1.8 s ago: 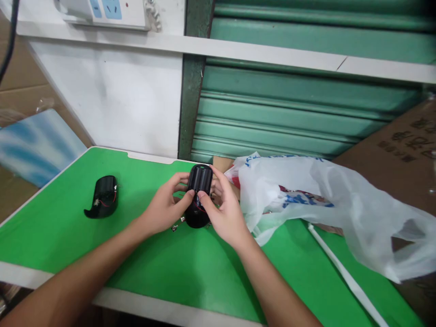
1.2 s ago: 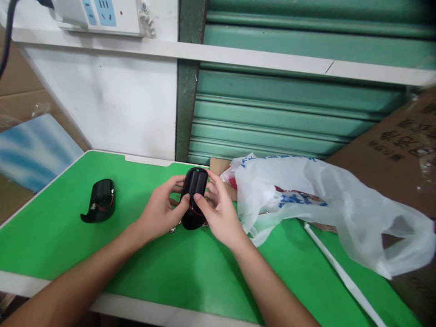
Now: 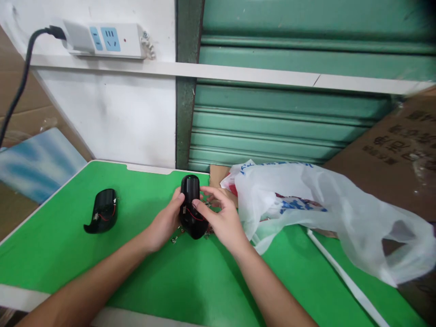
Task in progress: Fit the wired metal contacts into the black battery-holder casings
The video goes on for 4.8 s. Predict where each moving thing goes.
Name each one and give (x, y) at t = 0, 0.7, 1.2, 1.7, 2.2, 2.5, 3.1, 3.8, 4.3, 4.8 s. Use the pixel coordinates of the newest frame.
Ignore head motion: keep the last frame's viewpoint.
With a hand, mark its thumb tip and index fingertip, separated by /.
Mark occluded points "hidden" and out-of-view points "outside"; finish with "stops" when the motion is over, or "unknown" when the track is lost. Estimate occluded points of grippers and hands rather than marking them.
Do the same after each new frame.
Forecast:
left hand: (187, 191)/(197, 184) (186, 196)/(194, 189) (187, 198)/(193, 191) (187, 198)/(193, 190) (184, 191)/(196, 188) (188, 192)/(199, 193) (196, 202)/(193, 185) (195, 202)/(194, 184) stops
right hand: (197, 199)/(198, 189) (194, 204)/(190, 205) (193, 205)/(188, 205) (193, 205)/(189, 205) (203, 197)/(201, 192) (197, 198)/(195, 198) (198, 201)/(201, 178) (197, 202)/(203, 180) stops

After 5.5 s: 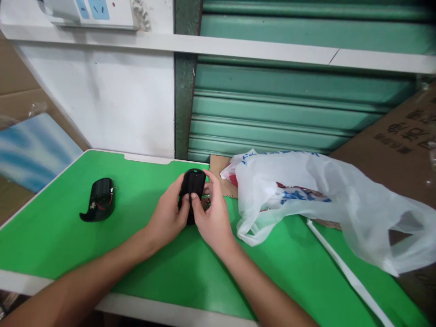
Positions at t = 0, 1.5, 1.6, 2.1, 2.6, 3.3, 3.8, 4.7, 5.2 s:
black battery-holder casing: (193, 193) (195, 193) (194, 192) (180, 182) (184, 187) (194, 200) stops
metal contact with red wire: hidden hidden hidden hidden (215, 206) (210, 188) (209, 184) (208, 184) (206, 186)
left hand: (190, 195)/(193, 174) (199, 193)/(202, 178) (199, 192)/(202, 179) (182, 177)/(183, 176) (185, 181)/(187, 179) (199, 194)/(200, 191) stops
right hand: (194, 194)/(200, 171) (201, 185)/(200, 177) (201, 185)/(200, 177) (215, 194)/(214, 196) (217, 211)/(223, 219) (210, 184)/(209, 189) (210, 184)/(205, 187) (204, 186)/(205, 187) (200, 189)/(202, 187)

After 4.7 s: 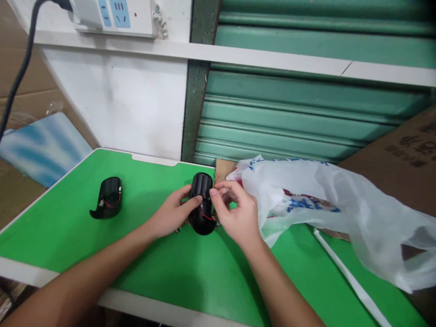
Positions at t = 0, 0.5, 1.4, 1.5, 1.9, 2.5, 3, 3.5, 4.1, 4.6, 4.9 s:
black battery-holder casing: (202, 203) (201, 202) (201, 198) (199, 197) (196, 194) (199, 199) stops
metal contact with red wire: (217, 187) (214, 190) (210, 193) (210, 193) (214, 189) (211, 188) (213, 189) (213, 189) (211, 191) (210, 193) (209, 194)
left hand: (208, 196)/(209, 193) (208, 197)/(207, 193) (202, 200)/(202, 201) (201, 197)/(201, 196) (200, 191)/(201, 187) (203, 193)/(205, 194) stops
right hand: (213, 189)/(214, 190) (208, 192)/(210, 190) (205, 200)/(208, 200) (203, 198)/(208, 197) (209, 188)/(208, 188) (208, 190)/(202, 190) (210, 189)/(203, 189) (211, 190)/(204, 186) (210, 191)/(203, 192) (209, 192)/(202, 194) (208, 194)/(202, 195)

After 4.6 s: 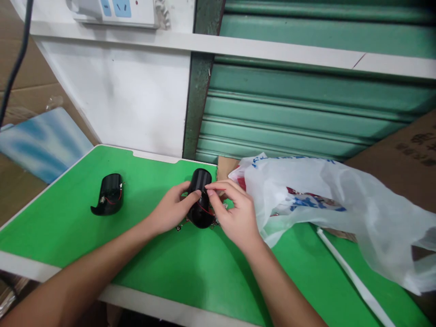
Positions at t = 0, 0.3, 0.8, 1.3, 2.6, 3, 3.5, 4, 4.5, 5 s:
metal contact with red wire: (212, 190) (211, 191) (211, 192) (210, 194) (206, 195) (212, 204) stops
left hand: (206, 191)/(207, 193) (205, 190)/(206, 193) (204, 190)/(205, 193) (205, 191)/(204, 195) (205, 189)/(202, 186) (205, 190)/(198, 180) (202, 192)/(198, 171) (202, 191)/(199, 173) (200, 193)/(196, 175) (199, 193)/(194, 176)
right hand: (212, 189)/(204, 191) (210, 191)/(204, 192) (209, 191)/(203, 194) (209, 191)/(203, 194) (206, 194)/(196, 193) (208, 189)/(204, 178) (207, 190)/(202, 184) (206, 192)/(202, 187) stops

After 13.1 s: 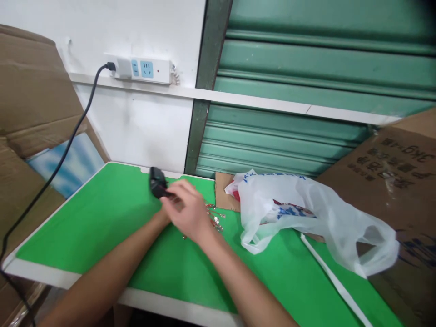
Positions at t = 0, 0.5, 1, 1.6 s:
black battery-holder casing: (159, 183) (202, 189) (210, 197) (209, 200)
left hand: (194, 188)/(194, 188) (188, 179)/(203, 189) (210, 199)/(209, 187) (205, 193)/(205, 193)
right hand: (163, 200)/(162, 198) (204, 211)/(200, 211) (217, 198)/(224, 197) (217, 193)/(215, 193)

